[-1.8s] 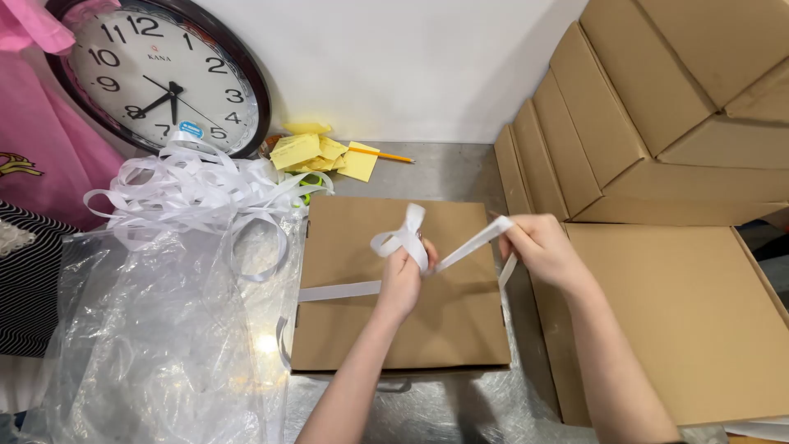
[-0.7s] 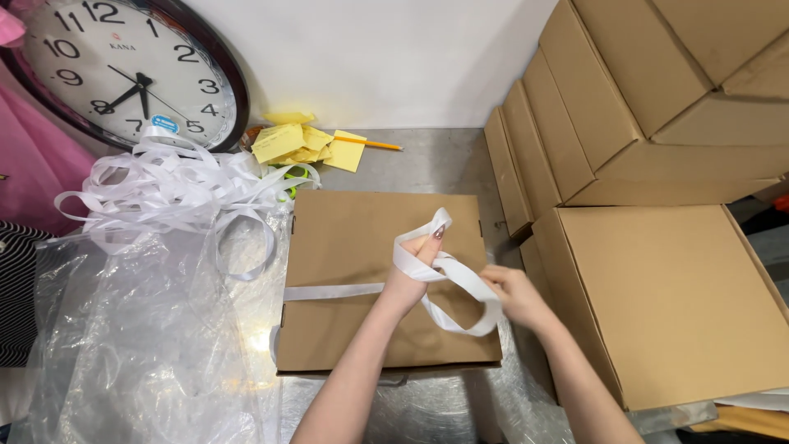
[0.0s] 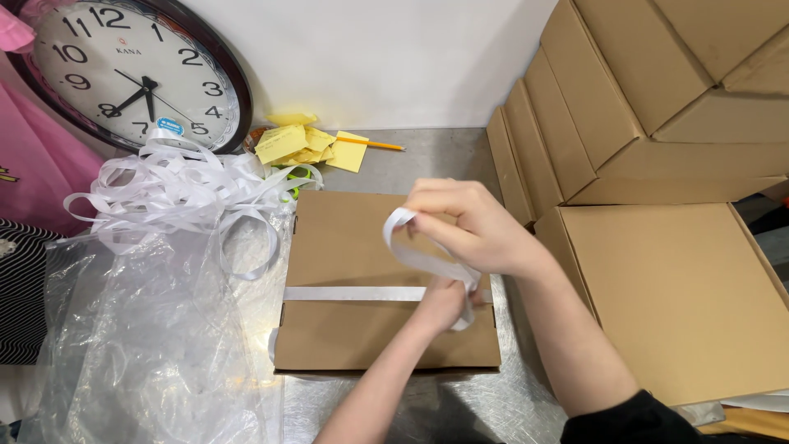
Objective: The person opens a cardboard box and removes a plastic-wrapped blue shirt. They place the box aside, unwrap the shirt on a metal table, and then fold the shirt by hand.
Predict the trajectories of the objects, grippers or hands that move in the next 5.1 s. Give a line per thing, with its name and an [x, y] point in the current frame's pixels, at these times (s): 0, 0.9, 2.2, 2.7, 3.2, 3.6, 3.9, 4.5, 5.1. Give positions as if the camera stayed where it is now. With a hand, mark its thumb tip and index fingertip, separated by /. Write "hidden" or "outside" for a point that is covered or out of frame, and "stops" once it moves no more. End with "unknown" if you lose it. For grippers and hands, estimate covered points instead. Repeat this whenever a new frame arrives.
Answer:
brown cardboard box: [387, 279] [387, 279] [383, 285] [384, 267] [391, 258] [395, 254] [397, 254] [408, 246] [412, 244]
white ribbon: [438, 265] [340, 249] [184, 345] stops
left hand: [467, 281]/[486, 289] [365, 235]/[377, 242] [281, 345]/[280, 333] [269, 324]/[273, 306] [270, 306]/[283, 291] [282, 324]/[279, 296] [279, 313]/[282, 298] [317, 299]/[307, 297] [328, 303]/[316, 300]
right hand: [409, 217]/[403, 240] [417, 322]/[404, 287] [467, 317]/[473, 307] [499, 287]/[490, 276] [517, 259]/[503, 254] [524, 256]/[513, 251] [527, 258]/[512, 252] [522, 266]/[532, 279] [514, 250]/[542, 268]

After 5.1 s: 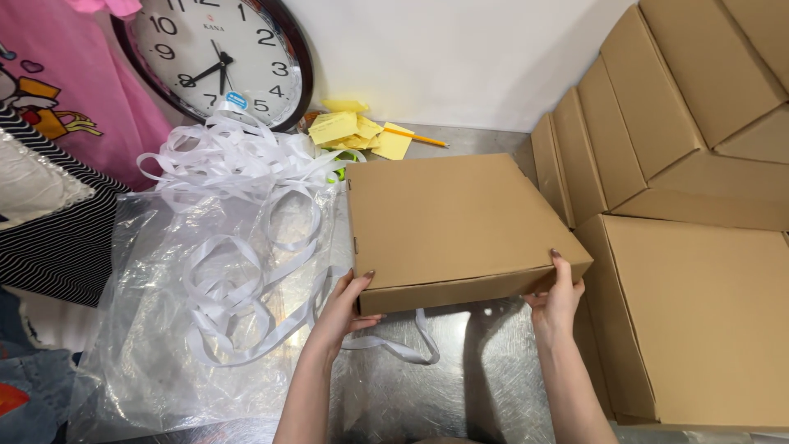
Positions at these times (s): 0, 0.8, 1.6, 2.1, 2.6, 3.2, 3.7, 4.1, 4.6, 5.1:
brown cardboard box: [456, 228] [462, 229] [462, 135] [434, 256] [423, 250] [432, 255] [435, 250] [448, 256] [443, 225] [462, 182]
left hand: [374, 272]/[357, 272] [379, 276]/[366, 274] [401, 262]/[424, 267] [303, 287]/[328, 282] [328, 282]/[338, 284] [360, 289]/[333, 294] [348, 299]/[334, 301] [357, 291]/[346, 339] [364, 194]/[310, 152] [365, 110]/[362, 115]
right hand: [555, 248]/[579, 271] [563, 247]/[594, 268] [453, 199]/[504, 102] [354, 343]/[321, 300] [499, 280]/[536, 251] [506, 297]/[527, 295] [525, 302]/[522, 307] [564, 291]/[561, 296] [548, 197]/[593, 156] [601, 109]/[602, 122]

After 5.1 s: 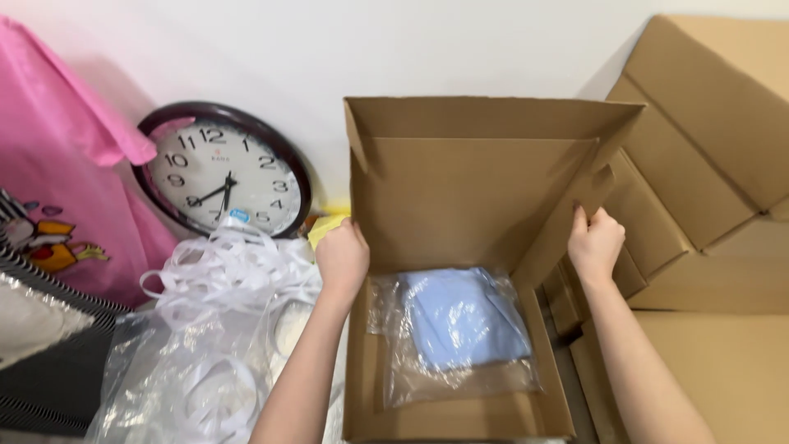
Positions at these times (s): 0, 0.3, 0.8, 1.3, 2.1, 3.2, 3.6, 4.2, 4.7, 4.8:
brown cardboard box: [459, 271] [473, 257] [465, 259] [465, 259] [465, 259] [465, 259] [465, 259] [465, 259] [461, 259] [455, 262]
plastic-wrapped blue shirt: [460, 323] [460, 323] [460, 323] [471, 301] [472, 307] outside outside outside stops
left hand: [355, 226]/[352, 229] [375, 180]/[374, 191] [402, 255]/[397, 235] [419, 307]/[388, 302] [432, 301]/[421, 310] outside outside [351, 267]/[324, 253] [375, 210]/[371, 223] [369, 214]/[368, 228]
right hand: [580, 208]/[583, 219] [587, 172]/[591, 185] [516, 261]/[534, 229] [500, 306]/[535, 298] [487, 302]/[502, 309] [225, 398]/[244, 368] outside/[227, 401] [535, 227]/[571, 196] [558, 213]/[557, 230] [555, 215]/[553, 236]

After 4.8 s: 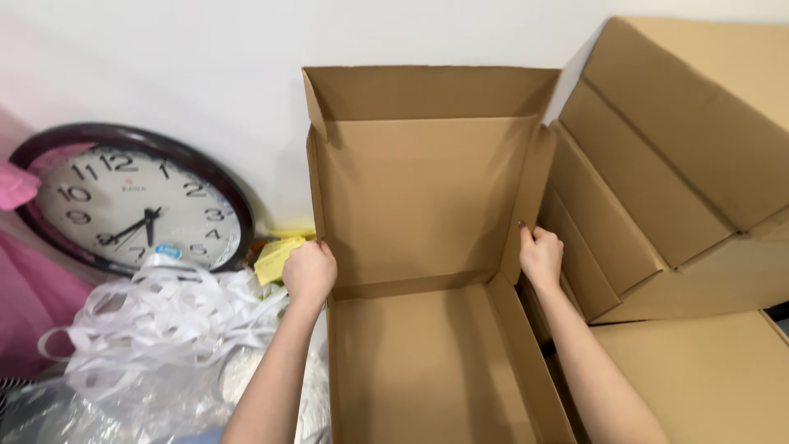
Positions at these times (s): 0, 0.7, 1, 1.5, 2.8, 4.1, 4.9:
brown cardboard box: [422, 281] [454, 383] [450, 401] [431, 389] [465, 335] [426, 360] [418, 356]
left hand: [322, 245]/[322, 259] outside/[308, 406] outside outside [349, 372]/[300, 301] outside [361, 352]/[337, 325]
right hand: [522, 227]/[521, 250] [590, 412]/[614, 376] outside/[614, 435] outside [637, 322]/[612, 272] [532, 412]/[554, 379] [455, 339]/[471, 308]

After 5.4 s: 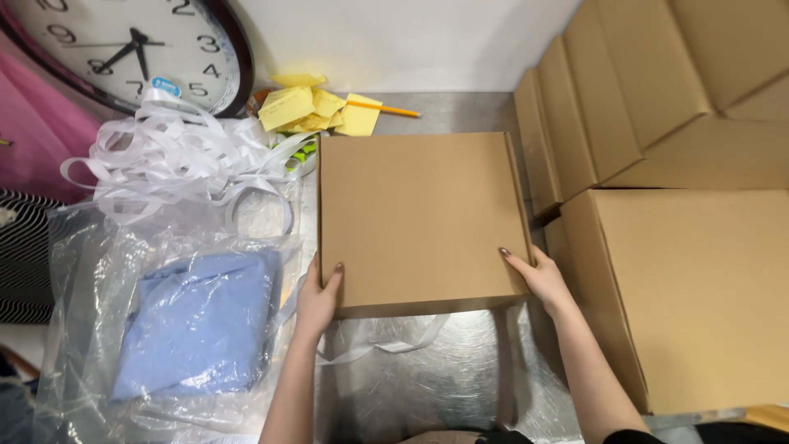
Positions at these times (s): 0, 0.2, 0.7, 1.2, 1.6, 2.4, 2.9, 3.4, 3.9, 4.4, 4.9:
brown cardboard box: [422, 222] [425, 239] [428, 252] [495, 341] outside outside outside outside outside outside outside
left hand: [342, 266]/[319, 251] [334, 282]/[316, 255] [299, 328]/[288, 279] outside/[332, 390] outside outside outside outside outside outside/[773, 402] outside
right hand: [495, 253]/[509, 244] [522, 270]/[519, 254] [594, 308]/[595, 274] [710, 415]/[685, 359] outside outside outside outside outside outside outside

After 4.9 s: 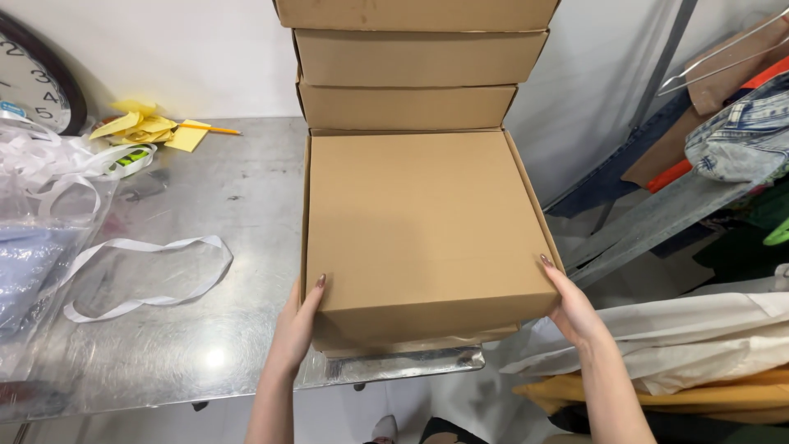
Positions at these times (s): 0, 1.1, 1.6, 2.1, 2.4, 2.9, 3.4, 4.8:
brown cardboard box: [425, 232] [419, 221] [423, 222] [432, 223] [426, 224] [425, 234] [419, 231] [421, 280]
left hand: [322, 278]/[321, 264] [295, 285]/[301, 275] [300, 279]/[308, 273] [299, 298]/[300, 290] [289, 311]/[298, 285] [292, 308]/[316, 298] [280, 287]/[304, 269] [386, 370]/[353, 328]
right hand: [546, 265]/[533, 255] [566, 260]/[528, 259] [590, 246]/[544, 242] [596, 256]/[547, 250] [592, 270]/[547, 254] [578, 267]/[537, 258] [555, 271]/[536, 259] [474, 376]/[494, 333]

